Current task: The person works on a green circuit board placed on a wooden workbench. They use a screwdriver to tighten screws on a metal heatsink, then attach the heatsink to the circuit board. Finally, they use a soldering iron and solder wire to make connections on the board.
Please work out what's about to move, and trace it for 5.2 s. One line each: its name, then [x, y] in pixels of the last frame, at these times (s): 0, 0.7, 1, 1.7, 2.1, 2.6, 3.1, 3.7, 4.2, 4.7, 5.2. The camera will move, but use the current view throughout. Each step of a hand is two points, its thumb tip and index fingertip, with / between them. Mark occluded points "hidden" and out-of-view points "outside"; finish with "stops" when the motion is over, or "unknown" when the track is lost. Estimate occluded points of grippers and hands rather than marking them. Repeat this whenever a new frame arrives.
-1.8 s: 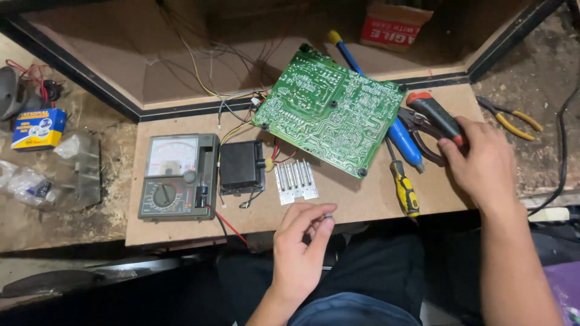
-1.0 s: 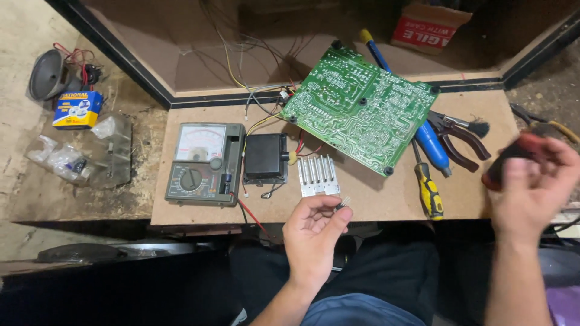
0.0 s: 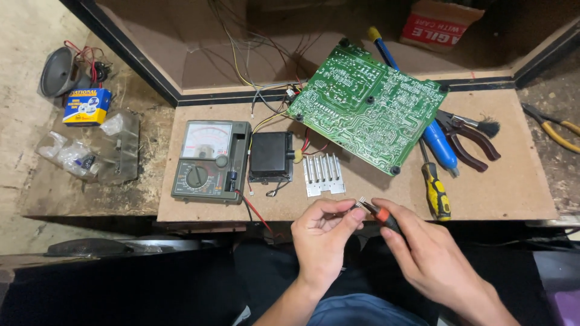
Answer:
black and red utility knife: [391, 224] [387, 225] [400, 227] [402, 223] [402, 204] [384, 224] [387, 232] [394, 218] [509, 123] [506, 132] [506, 132]
small black transistor: [357, 206] [357, 207] [357, 210] [353, 213] [357, 216] [354, 208] [356, 216] [357, 216] [324, 201] [320, 193] hidden
left hand: [360, 213]/[351, 206] [359, 214]/[350, 208] [362, 217]/[352, 212] [360, 217]/[349, 212] [361, 222]/[351, 217] [358, 216]/[348, 211] [361, 222]/[351, 217] [362, 227]/[352, 222] [322, 207]/[326, 190] [319, 196]/[320, 190] [325, 195]/[321, 185]
right hand: [385, 236]/[376, 204] [382, 234]/[376, 204] [392, 234]/[388, 204] [390, 232]/[386, 202] [393, 218]/[394, 196] [381, 231]/[378, 205] [380, 239]/[374, 211] [393, 222]/[391, 194] [512, 136]/[532, 109] [444, 189]/[445, 177] [427, 207]/[431, 188]

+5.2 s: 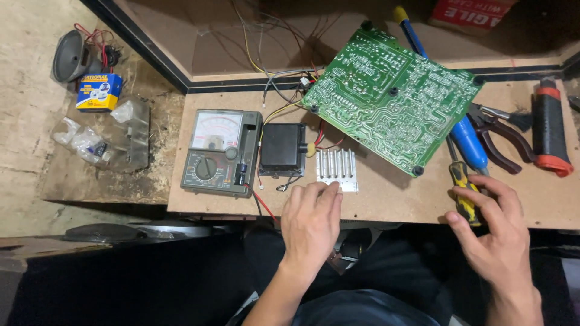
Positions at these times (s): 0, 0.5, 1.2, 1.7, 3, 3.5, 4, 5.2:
yellow and black screwdriver: [463, 186] [463, 188] [495, 180] [481, 195] [470, 193] [473, 193] [476, 195] [411, 261]
left hand: [339, 194]/[335, 184] [345, 198]/[339, 186] [255, 189]/[250, 180] [327, 180]/[305, 144] [410, 197]/[380, 149] [310, 4]/outside unknown
right hand: [451, 213]/[458, 191] [447, 207]/[461, 186] [504, 198]/[492, 195] [481, 197]/[493, 185] [483, 193]/[490, 187] [487, 193]/[495, 187] [486, 195]/[503, 192] [424, 275]/[452, 282]

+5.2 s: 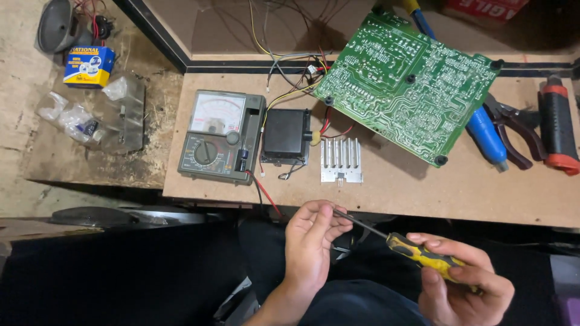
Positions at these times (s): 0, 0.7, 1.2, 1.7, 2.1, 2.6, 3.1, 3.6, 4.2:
yellow and black screwdriver: [421, 254] [457, 226] [412, 188] [400, 180] [376, 177] [333, 151] [334, 156] hidden hidden
finned aluminium heatsink: [342, 160] [345, 161] [340, 162] [339, 161] [339, 161] [331, 154] [327, 158] [327, 159] [323, 162]
left hand: [329, 209]/[334, 207] [368, 179]/[327, 154] [332, 184]/[326, 177] [327, 177]/[322, 175] [327, 178]/[322, 175] [323, 178]/[319, 171] [324, 176]/[322, 174] stops
right hand: [433, 270]/[462, 277] [466, 236]/[510, 243] [414, 198]/[441, 188] [398, 188]/[424, 176] [371, 193]/[374, 175] [309, 168]/[339, 139] [326, 170]/[327, 142] [325, 163]/[351, 149] [329, 171]/[341, 158]

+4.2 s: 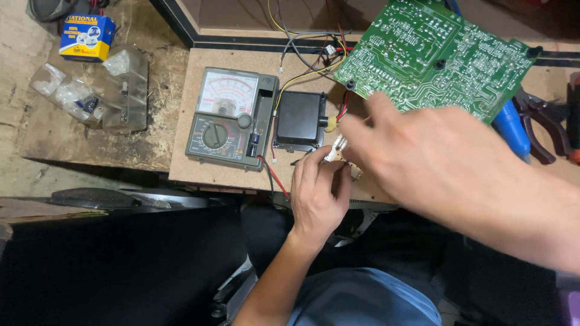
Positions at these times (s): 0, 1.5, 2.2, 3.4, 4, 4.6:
finned aluminium heatsink: [339, 149] [341, 156] [338, 144] [339, 140] [363, 152] [425, 201]
left hand: [343, 166]/[341, 165] [365, 175]/[335, 161] [366, 171]/[335, 152] [362, 165]/[334, 149] [373, 174]/[339, 153] [432, 241]/[392, 206]
right hand: [355, 160]/[369, 146] [358, 174]/[366, 155] [365, 176]/[361, 170] [364, 174]/[354, 157] [574, 104]/[561, 70] outside

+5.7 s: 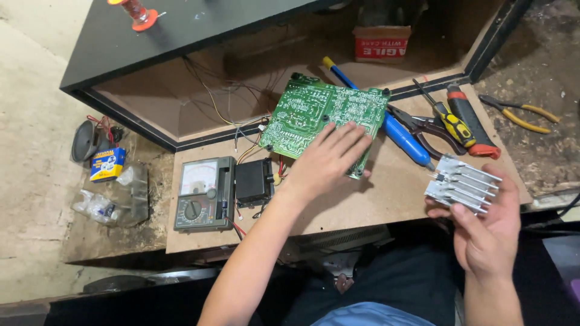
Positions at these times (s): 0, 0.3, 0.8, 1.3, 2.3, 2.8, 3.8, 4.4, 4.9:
small black transistor: [440, 177] [418, 180] [261, 158] hidden hidden hidden hidden hidden hidden
finned aluminium heatsink: [462, 185] [442, 187] [278, 160] [240, 163] [245, 161] [245, 159] [249, 155] stops
green circuit board: [324, 122] [308, 94] [228, 122] [222, 134] [224, 133] [226, 133] [230, 131] stops
left hand: [352, 165]/[370, 138] [322, 130]/[318, 98] [196, 156]/[209, 125] [193, 180]/[207, 144] [198, 184]/[210, 146] [196, 185]/[211, 146] [201, 183]/[218, 144] stops
right hand: [453, 207]/[486, 170] [432, 211]/[465, 174] [280, 189]/[294, 134] [235, 184]/[243, 137] [241, 183]/[251, 137] [237, 181]/[250, 134] [245, 180]/[254, 127] [249, 180]/[252, 140] [247, 180]/[248, 142]

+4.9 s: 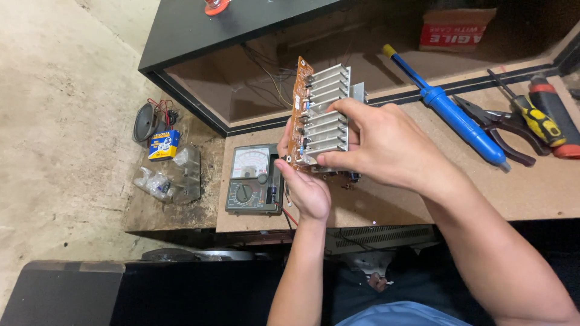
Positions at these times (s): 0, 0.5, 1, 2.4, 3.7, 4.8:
green circuit board: [301, 112] [302, 112] [304, 110] [363, 136] [367, 139] [367, 139]
left hand: [275, 161]/[290, 125] [278, 162]/[291, 123] [282, 160]/[296, 121] [365, 170]/[396, 148] [280, 250]/[277, 239] [233, 32]/[237, 27]
right hand: [321, 161]/[323, 123] [321, 160]/[326, 116] [324, 157]/[332, 109] [428, 160]/[415, 148] unknown

